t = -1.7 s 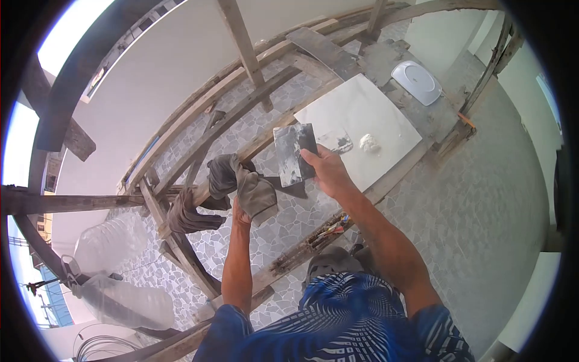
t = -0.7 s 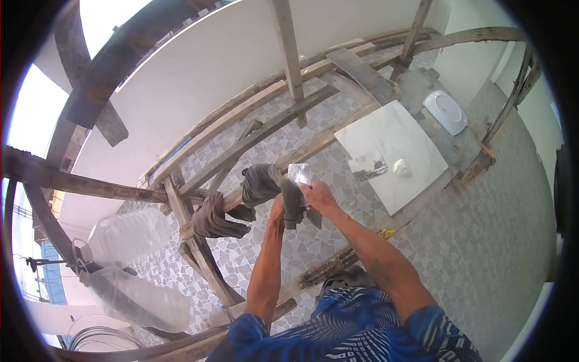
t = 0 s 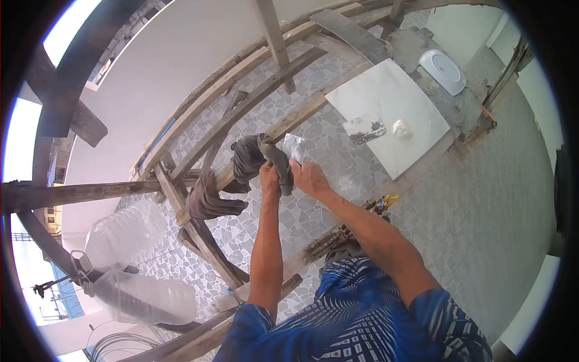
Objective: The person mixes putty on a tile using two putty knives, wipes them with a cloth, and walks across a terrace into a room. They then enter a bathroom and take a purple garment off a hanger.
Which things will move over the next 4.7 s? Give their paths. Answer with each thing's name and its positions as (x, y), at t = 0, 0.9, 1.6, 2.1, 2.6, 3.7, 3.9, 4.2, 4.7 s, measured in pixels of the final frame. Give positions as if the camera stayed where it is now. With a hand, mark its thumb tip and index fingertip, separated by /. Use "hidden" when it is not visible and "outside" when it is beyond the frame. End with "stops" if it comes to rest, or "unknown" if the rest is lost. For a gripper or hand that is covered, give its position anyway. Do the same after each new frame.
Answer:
wide dark steel putty blade: (293, 148) (295, 138) (290, 152) (296, 143) (306, 151) (304, 155) (303, 163) (315, 167) (308, 173)
left hand: (280, 162)/(284, 160) (283, 160)/(288, 157) (256, 159)/(265, 160) (284, 162)/(291, 159) (284, 156)/(289, 156) (285, 165)/(289, 163) (263, 170)/(269, 164) (272, 173)/(278, 169) (277, 175)/(287, 165)
right hand: (291, 167)/(296, 174) (291, 154)/(301, 167) (287, 171)/(299, 180) (294, 165)/(302, 177) (296, 170)/(307, 184) (296, 176)/(305, 188) (299, 181)/(315, 196) (315, 175)/(326, 196) (312, 184)/(321, 189)

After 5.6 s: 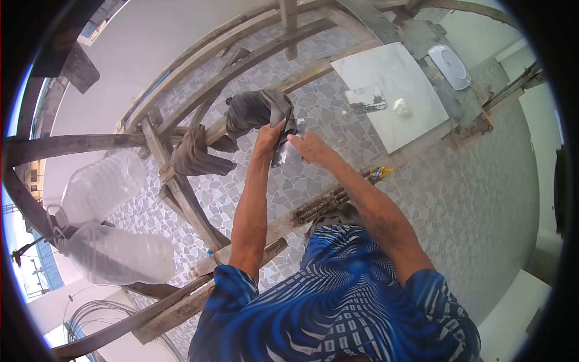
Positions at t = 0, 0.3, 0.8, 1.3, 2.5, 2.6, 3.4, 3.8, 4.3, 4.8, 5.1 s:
wide dark steel putty blade: (287, 143) (300, 151) (296, 134) (301, 125) (310, 132) (311, 132) (312, 129) (291, 125) (279, 121) (284, 118) (284, 123)
dark grey cloth: (259, 112) (253, 114) (255, 119) (255, 114) (253, 120) (254, 121) (250, 124) (251, 114) (248, 111) (250, 114) (254, 116)
left hand: (285, 120)/(286, 123) (252, 115)/(262, 117) (258, 120)/(275, 121) (280, 132)/(282, 128) (238, 131)/(249, 130) (238, 130)/(247, 131) (217, 136)/(214, 129) (237, 125)/(230, 119) (243, 116)/(243, 115) (255, 129)/(263, 128) (278, 128)/(270, 118)
right hand: (290, 137)/(302, 155) (298, 150)/(316, 165) (310, 143)/(315, 138) (317, 136)/(327, 123) (312, 140)/(315, 155) (314, 140)/(314, 154) (316, 139)/(318, 150) (297, 129)/(295, 137) (284, 123)/(288, 132) (290, 123)/(296, 126) (291, 135)/(294, 136)

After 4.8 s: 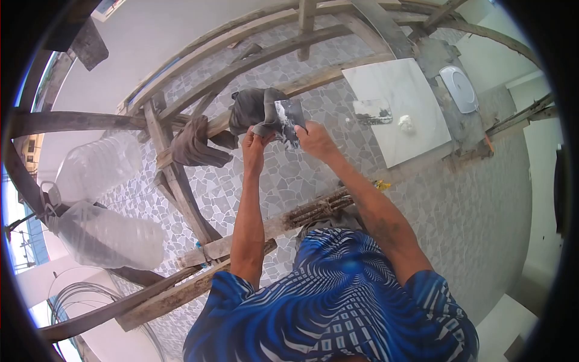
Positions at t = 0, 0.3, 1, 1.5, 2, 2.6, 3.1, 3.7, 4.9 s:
wide dark steel putty blade: (290, 121) (289, 125) (288, 129) (365, 164) (410, 197) (420, 197) (445, 225) (400, 184) (314, 182)
putty-coated steel putty blade: (373, 112) (373, 112) (373, 112) (373, 112) (373, 112) (373, 112) (370, 111) (400, 198) (288, 179)
dark grey cloth: (256, 111) (259, 114) (254, 109) (263, 122) (260, 110) stops
left hand: (260, 128)/(267, 128) (283, 130)/(276, 119) (269, 113)/(273, 113) (271, 158)/(269, 148) (298, 162)/(296, 153) (358, 144)/(352, 145) (361, 115)/(354, 117) (389, 194)/(382, 186) (294, 186)/(288, 178)
right hand: (295, 127)/(301, 131) (295, 138)/(297, 140) (291, 129)/(297, 134) (372, 165)/(367, 173) (411, 202)/(410, 204) (428, 200)/(422, 197) (450, 229)/(446, 223) (406, 186)/(400, 189) (321, 188)/(317, 181)

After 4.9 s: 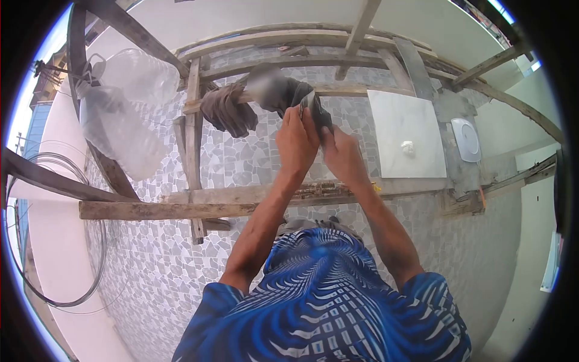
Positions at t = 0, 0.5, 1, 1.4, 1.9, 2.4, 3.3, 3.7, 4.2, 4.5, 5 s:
wide dark steel putty blade: (323, 122) (325, 131) (316, 129) (318, 122) (327, 133) (315, 128) (323, 137) (310, 148) (311, 138) (335, 119) (332, 117)
putty-coated steel putty blade: (307, 104) (297, 109) (299, 114) (302, 116) (281, 117) (298, 122) (308, 130) (290, 124) (290, 122) (278, 126) (312, 120)
left hand: (309, 113)/(305, 109) (298, 114)/(294, 112) (300, 119)/(297, 119) (302, 121)/(300, 121) (278, 115)/(275, 118) (302, 127)/(297, 128) (312, 142)/(308, 136) (292, 130)/(287, 131) (291, 127)/(286, 127) (275, 127)/(271, 130) (312, 133)/(308, 126)
right hand: (327, 125)/(325, 126) (327, 125)/(329, 132) (317, 129)/(317, 127) (317, 128)/(315, 124) (327, 128)/(328, 131) (316, 137)/(315, 136) (321, 144)/(318, 139) (315, 155)/(310, 145) (310, 141)/(311, 144) (345, 118)/(338, 118) (329, 131)/(324, 138)

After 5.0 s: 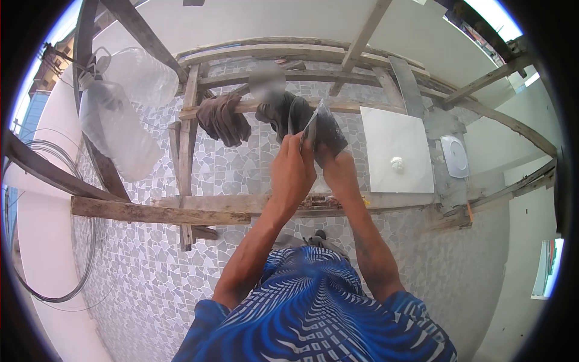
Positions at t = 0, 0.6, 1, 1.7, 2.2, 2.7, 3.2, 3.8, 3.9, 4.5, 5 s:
wide dark steel putty blade: (327, 131) (326, 127) (326, 135) (330, 130) (321, 130) (322, 121) (325, 117) (320, 118) (321, 118) (326, 124) (337, 140)
putty-coated steel putty blade: (309, 132) (306, 124) (286, 125) (288, 130) (300, 131) (311, 139) (324, 133) (322, 136) (321, 136) (322, 142) (311, 147)
left hand: (308, 145)/(305, 138) (305, 132)/(300, 128) (282, 125)/(278, 128) (284, 130)/(280, 131) (298, 137)/(293, 138) (308, 145)/(305, 140) (314, 147)/(314, 139) (309, 149)/(308, 142) (309, 150)/(307, 143) (315, 160)/(315, 151) (306, 159)/(309, 147)
right hand: (324, 144)/(319, 150) (319, 151)/(317, 135) (324, 148)/(323, 160) (330, 138)/(329, 158) (316, 143)/(318, 162) (321, 135)/(318, 153) (323, 144)/(319, 148) (320, 148)/(319, 153) (320, 146)/(319, 153) (323, 155)/(318, 154) (327, 151)/(324, 149)

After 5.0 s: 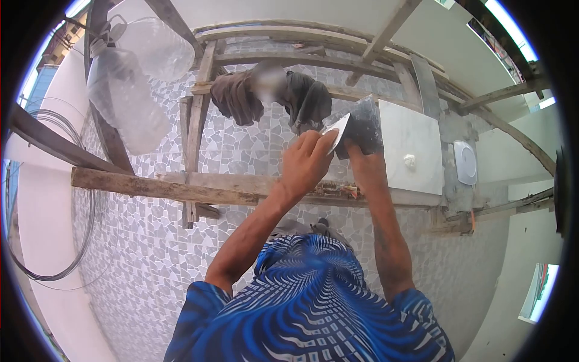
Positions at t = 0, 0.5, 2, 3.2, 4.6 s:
wide dark steel putty blade: (362, 129) (357, 130) (365, 160) (341, 163) (347, 158)
putty-coated steel putty blade: (336, 132) (330, 118) (307, 142) (307, 167) (328, 141)
left hand: (329, 144)/(335, 131) (332, 123)/(330, 111) (289, 122)/(303, 124) (302, 145)/(307, 151) (328, 137)/(324, 135)
right hand: (351, 138)/(347, 136) (346, 139)/(345, 131) (376, 158)/(372, 149) (361, 166)/(354, 171) (351, 160)/(346, 154)

